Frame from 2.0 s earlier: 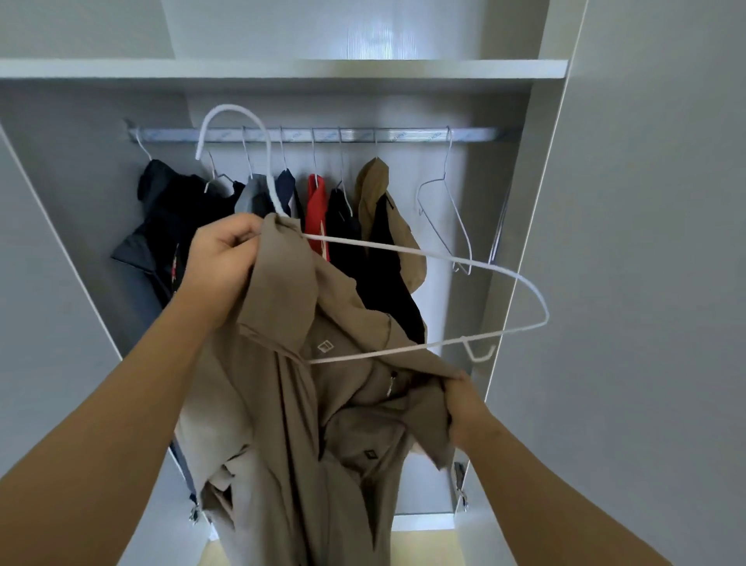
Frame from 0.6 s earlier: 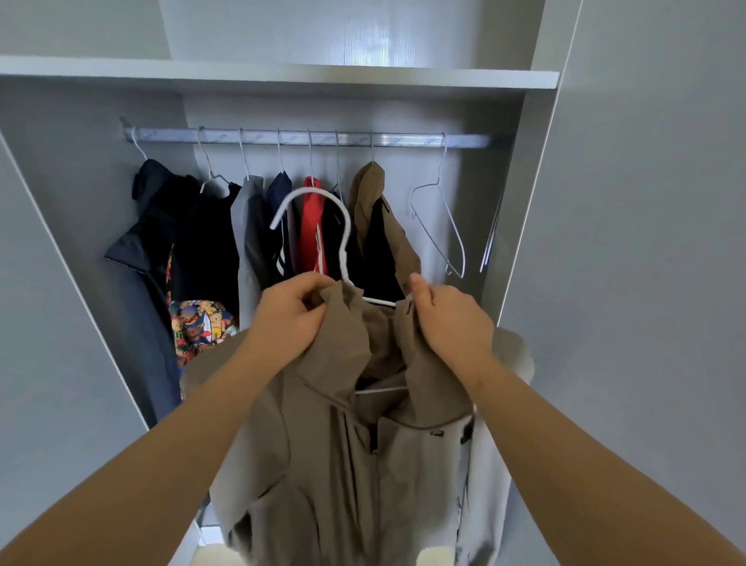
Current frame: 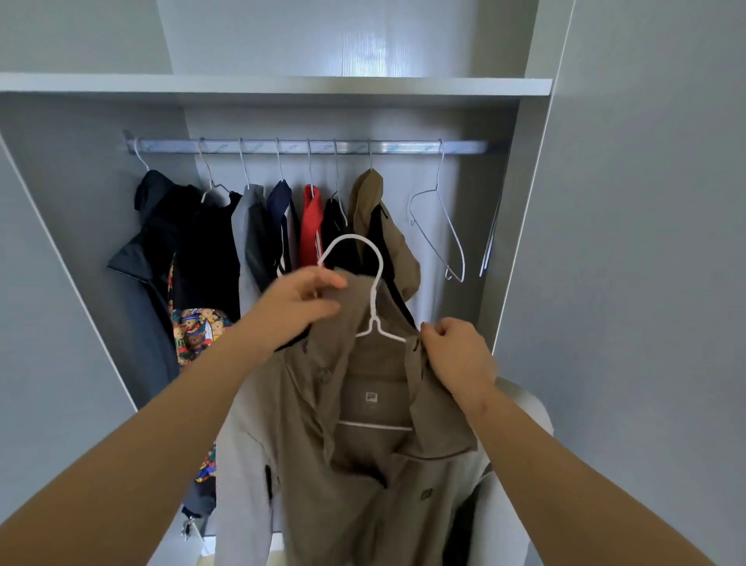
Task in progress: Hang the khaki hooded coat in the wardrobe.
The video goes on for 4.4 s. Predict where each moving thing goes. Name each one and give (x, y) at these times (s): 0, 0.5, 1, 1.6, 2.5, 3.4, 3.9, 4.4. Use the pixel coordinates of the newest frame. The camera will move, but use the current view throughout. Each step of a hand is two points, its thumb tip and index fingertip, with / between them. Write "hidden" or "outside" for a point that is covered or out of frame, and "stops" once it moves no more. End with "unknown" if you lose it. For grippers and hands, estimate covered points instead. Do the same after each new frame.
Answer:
khaki hooded coat: (373, 478) (382, 473) (367, 468) (392, 494) (537, 487) (461, 302) (437, 276) (428, 300)
white wire hanger: (375, 329) (391, 316) (401, 336) (423, 338) (540, 337) (431, 188) (404, 176) (398, 183)
left hand: (333, 308)/(342, 293) (352, 329)/(349, 338) (368, 344)/(359, 353) (375, 350)/(384, 339) (410, 320)/(418, 324) (388, 204)/(393, 205) (384, 187)/(386, 187) (386, 199)/(390, 198)
right hand: (430, 321)/(438, 348) (456, 323)/(462, 339) (455, 268)/(449, 261) (418, 316)/(430, 361) (533, 358)/(548, 363) (430, 200)/(429, 195) (405, 190)/(400, 188) (415, 195)/(411, 192)

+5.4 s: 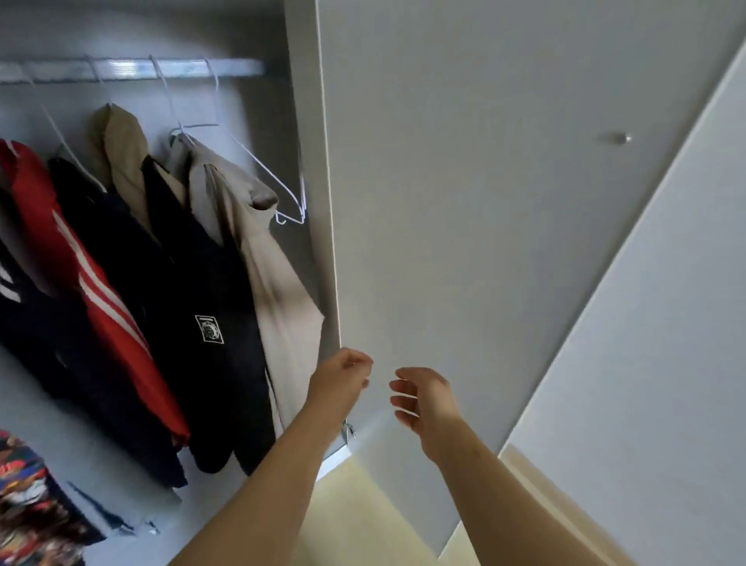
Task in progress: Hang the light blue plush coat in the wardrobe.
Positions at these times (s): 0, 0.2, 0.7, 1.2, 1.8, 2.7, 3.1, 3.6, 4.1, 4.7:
left hand: (366, 363)/(374, 363) (424, 410)/(434, 415) outside unknown
right hand: (398, 377)/(393, 378) (449, 439)/(444, 438) outside unknown

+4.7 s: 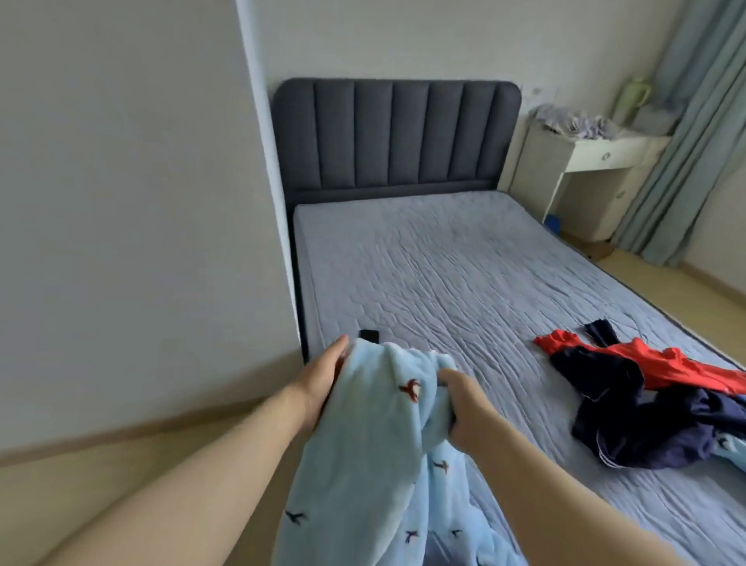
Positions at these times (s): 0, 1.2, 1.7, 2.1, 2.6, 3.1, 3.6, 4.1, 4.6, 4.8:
light blue plush coat: (379, 455) outside hidden hidden hidden hidden hidden hidden hidden hidden
right hand: (425, 382)/(417, 380) outside unknown

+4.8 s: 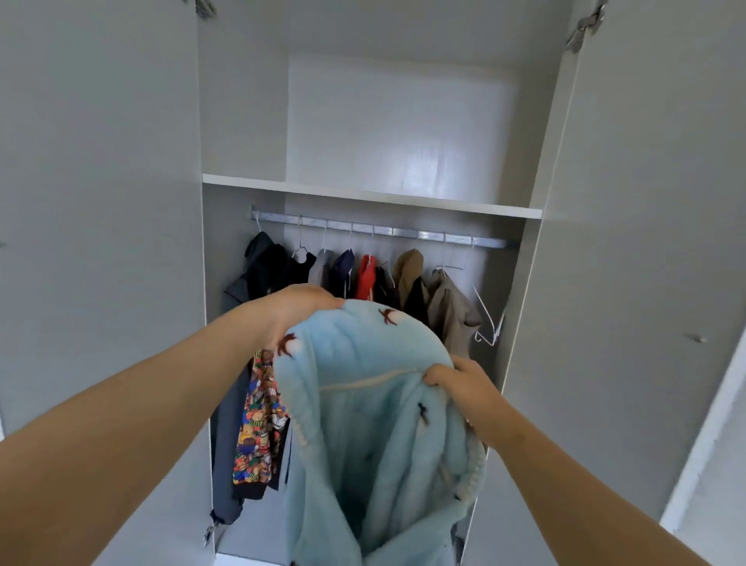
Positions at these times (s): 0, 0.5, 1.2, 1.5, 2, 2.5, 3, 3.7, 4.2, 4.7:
light blue plush coat: (373, 432) (391, 349) (411, 306) (412, 304) (402, 309) (374, 321) (371, 371) (362, 459) (359, 454) (373, 450)
white wire hanger: (478, 298) (478, 298) (464, 278) (461, 287) (471, 286) (459, 295) (500, 342) (480, 446) (430, 444) (429, 417)
left hand: (347, 308)/(344, 319) (386, 331)/(388, 314) (391, 260)/(404, 266) (396, 262)/(404, 264) (383, 260)/(395, 265) (370, 264)/(379, 270) (372, 306)/(383, 314) (348, 372)/(350, 367) (378, 374)/(381, 363) (375, 411)/(381, 382)
right hand: (423, 378)/(419, 376) (409, 292)/(404, 294) (468, 289)/(468, 284) (467, 307)/(469, 305) (462, 282)/(458, 283) (440, 308)/(443, 314) (465, 390)/(465, 395) (493, 412)/(509, 445) (431, 414)/(461, 436) (428, 395)/(424, 407)

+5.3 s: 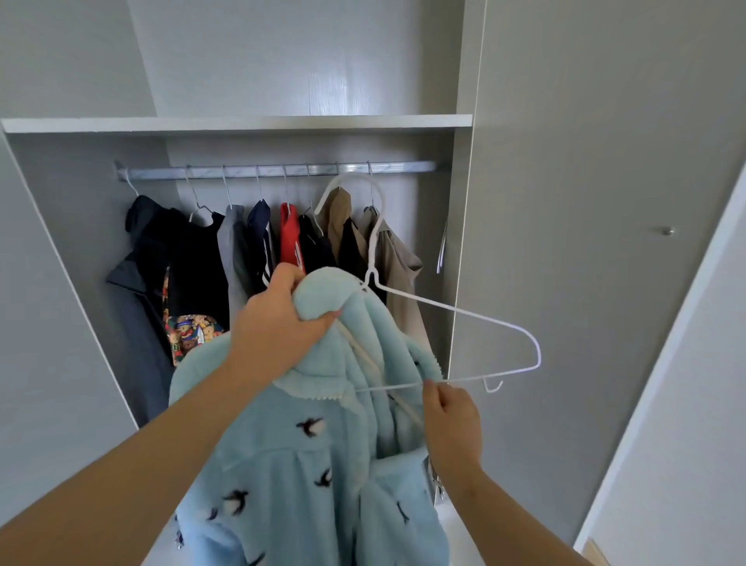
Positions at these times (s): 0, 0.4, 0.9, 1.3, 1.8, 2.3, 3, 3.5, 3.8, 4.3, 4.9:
light blue plush coat: (315, 426) (287, 416) (269, 421) (267, 447) (296, 442) (314, 446) (343, 417) (346, 439) (359, 451) (376, 451) (358, 459)
white wire hanger: (379, 303) (359, 277) (260, 287) (261, 318) (287, 317) (322, 330) (334, 292) (358, 325) (360, 312) (382, 318) (367, 335)
left hand: (336, 304)/(304, 285) (318, 285)/(280, 266) (210, 301)/(185, 282) (216, 353)/(204, 333) (243, 331)/(223, 320) (279, 356)/(266, 325) (300, 311)/(285, 299) (304, 336)/(294, 322) (355, 340)/(343, 342) (356, 333)/(342, 350) (350, 312)/(331, 354)
right hand: (427, 381)/(429, 412) (374, 427)/(381, 428) (410, 364)/(388, 365) (402, 366)/(397, 371) (442, 337)/(453, 349) (446, 347)/(456, 351) (435, 303)/(428, 304) (384, 333)/(410, 365) (385, 334)/(410, 365) (419, 324)/(428, 355) (399, 339)/(411, 373)

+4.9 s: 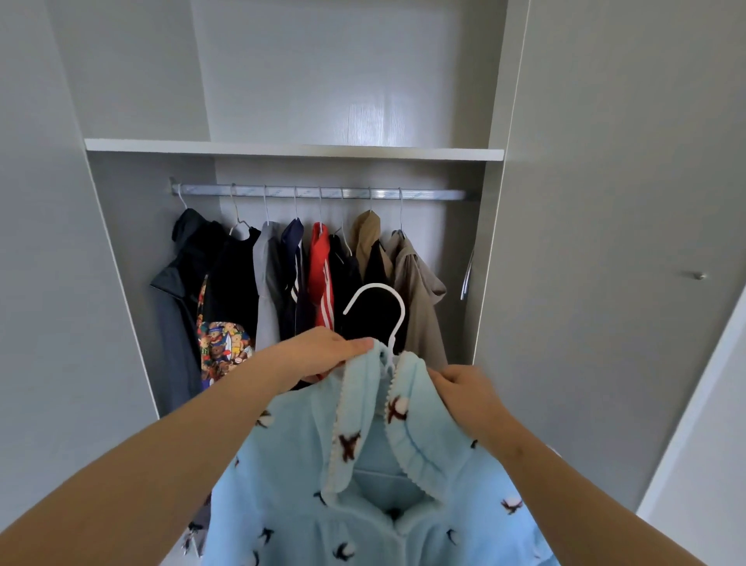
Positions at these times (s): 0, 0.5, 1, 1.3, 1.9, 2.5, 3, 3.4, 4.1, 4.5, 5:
light blue plush coat: (373, 478) (400, 479) (482, 480) (518, 486) (476, 394) (443, 340) (441, 285) (450, 273) (438, 299) stops
white wire hanger: (389, 356) (418, 356) (497, 354) (530, 343) (480, 294) (430, 251) (426, 199) (431, 195) (424, 211) (424, 211) hidden
left hand: (375, 332)/(354, 371) (380, 339)/(383, 347) (406, 346)/(414, 349) (414, 347)/(424, 350) (430, 294)/(440, 290) (399, 261)/(403, 260) (397, 242)/(401, 240) (402, 232)/(404, 230) (407, 249)/(411, 245) (433, 321)/(434, 320) (519, 506)/(523, 512)
right hand: (420, 362)/(430, 398) (446, 372)/(445, 402) (509, 396)/(496, 408) (531, 391)/(523, 393) (486, 335)/(475, 331) (434, 285)/(429, 282) (432, 227)/(427, 222) (430, 216)/(432, 219) (435, 248)/(438, 247) (453, 328)/(449, 324) outside/(525, 559)

